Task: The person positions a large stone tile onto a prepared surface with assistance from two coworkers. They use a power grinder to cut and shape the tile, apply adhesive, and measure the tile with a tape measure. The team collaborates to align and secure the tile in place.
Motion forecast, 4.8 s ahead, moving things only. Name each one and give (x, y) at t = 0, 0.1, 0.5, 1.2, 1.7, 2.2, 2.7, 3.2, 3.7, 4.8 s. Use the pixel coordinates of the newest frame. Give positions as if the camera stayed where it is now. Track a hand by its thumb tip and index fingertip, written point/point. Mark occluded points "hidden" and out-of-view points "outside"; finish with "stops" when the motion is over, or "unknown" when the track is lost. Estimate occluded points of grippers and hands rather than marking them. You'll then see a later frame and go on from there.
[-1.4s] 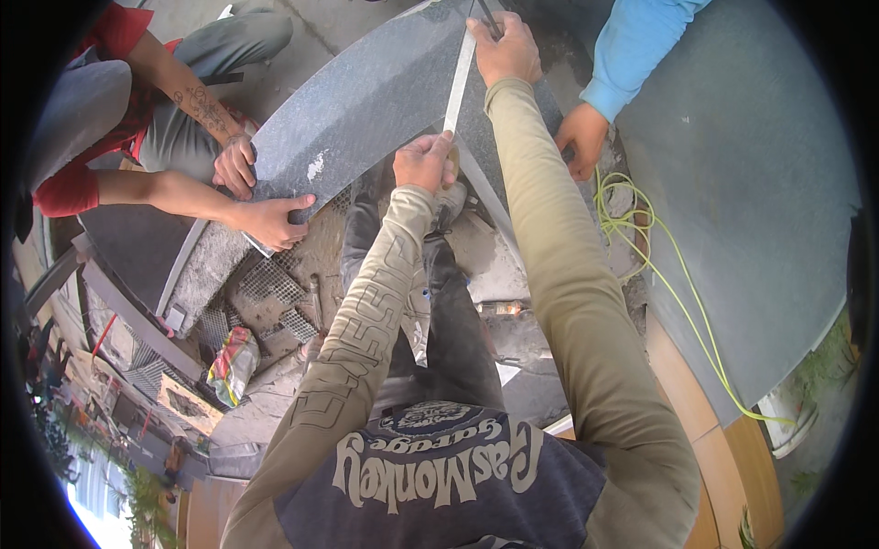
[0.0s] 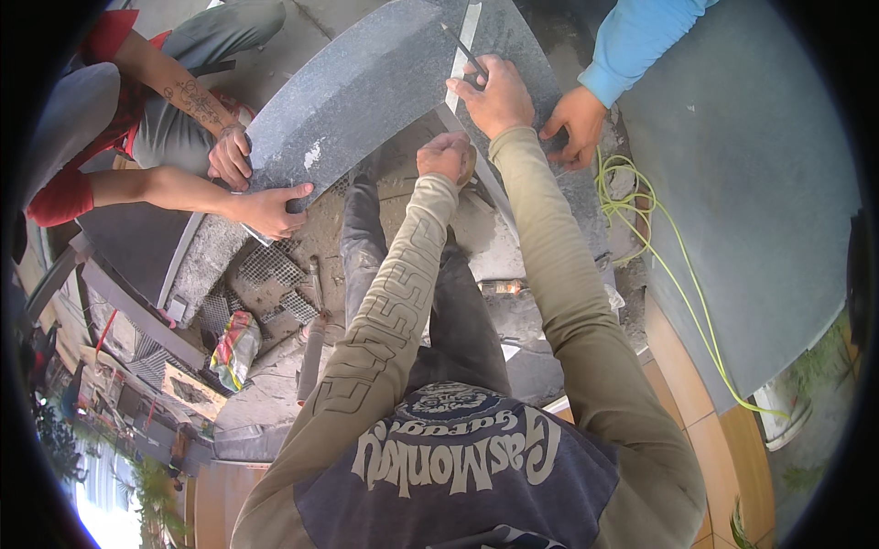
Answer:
masking tape roll: (468, 162) (458, 178) hidden hidden (398, 217) (433, 300) (435, 356) (590, 331) (612, 315) hidden
dark pencil: (464, 51) (463, 55) (515, 19) (511, 30) (476, 257) (424, 328) (427, 385) hidden hidden hidden
left hand: (461, 143)/(464, 139) (453, 161)/(452, 152) (464, 150)/(456, 151) (471, 142)/(456, 161) (397, 230)/(390, 202) (426, 300)/(418, 295) (429, 362)/(429, 343) (576, 330)/(593, 323) (605, 311)/(619, 315) (498, 283)/(509, 275)
right hand: (453, 87)/(473, 74) (458, 82)/(475, 71) (520, 47)/(533, 30) (522, 56)/(536, 33) (472, 272)/(477, 261) (408, 346)/(420, 335) (421, 390)/(426, 382) (405, 365)/(406, 362) (462, 292)/(464, 290) (418, 288)/(415, 286)

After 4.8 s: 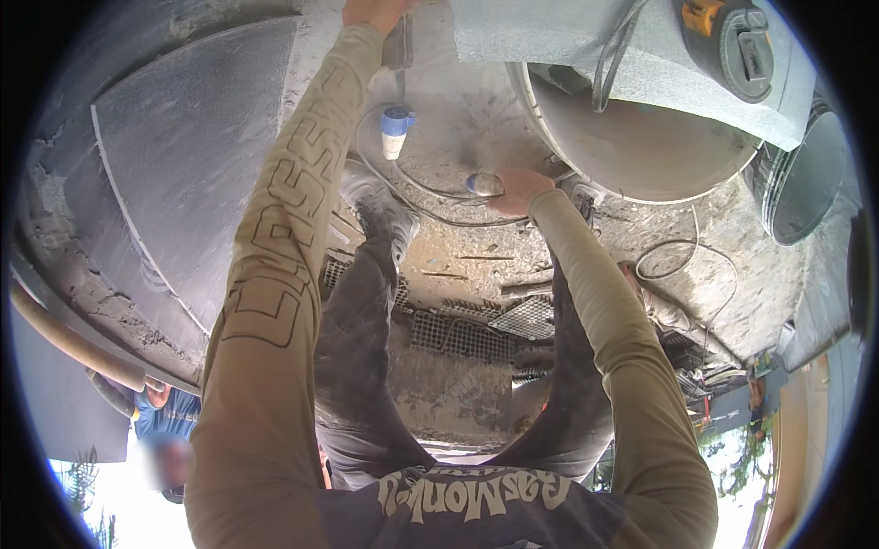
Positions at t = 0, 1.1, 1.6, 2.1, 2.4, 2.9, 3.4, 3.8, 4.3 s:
orange and grey angle grinder: (397, 30) (332, 305) outside outside outside outside outside outside outside
blue and white power plug: (396, 132) (407, 216) outside outside outside outside outside outside outside
blue and white socket connector: (486, 184) (420, 210) hidden hidden hidden outside outside outside outside
left hand: (414, 9)/outside (366, 317)/(365, 272) outside outside outside outside outside outside outside
right hand: (493, 195)/(505, 185) (401, 232)/(439, 190) outside unknown

